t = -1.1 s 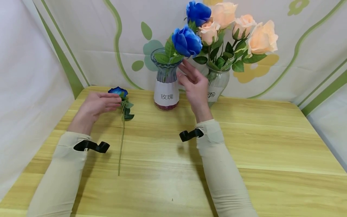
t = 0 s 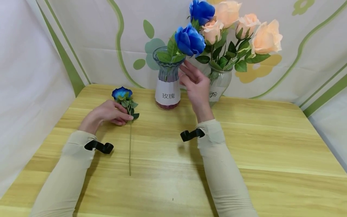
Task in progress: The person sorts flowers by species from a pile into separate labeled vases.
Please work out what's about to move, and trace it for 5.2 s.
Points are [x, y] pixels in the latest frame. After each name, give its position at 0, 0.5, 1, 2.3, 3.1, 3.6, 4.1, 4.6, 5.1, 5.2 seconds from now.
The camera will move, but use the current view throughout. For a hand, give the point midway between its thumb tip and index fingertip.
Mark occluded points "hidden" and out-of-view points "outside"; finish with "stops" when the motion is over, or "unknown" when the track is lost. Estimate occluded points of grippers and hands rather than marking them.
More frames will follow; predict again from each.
blue rose with leafy stem: [130, 112] [131, 112] [130, 103] [115, 67] [112, 52] [109, 49] [99, 39] [92, 27] [85, 18] [87, 16]
left hand: [128, 116] [131, 117] [128, 107] [119, 75] [118, 57] [115, 53] [106, 41] [99, 25] [96, 19] [99, 17]

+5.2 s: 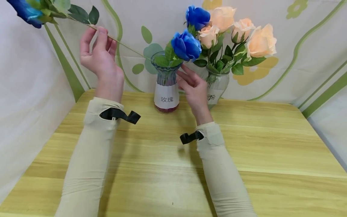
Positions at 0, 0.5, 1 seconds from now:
blue rose with leafy stem: [86, 24] [118, 27] [141, 41]
left hand: [97, 24] [128, 30] [148, 46]

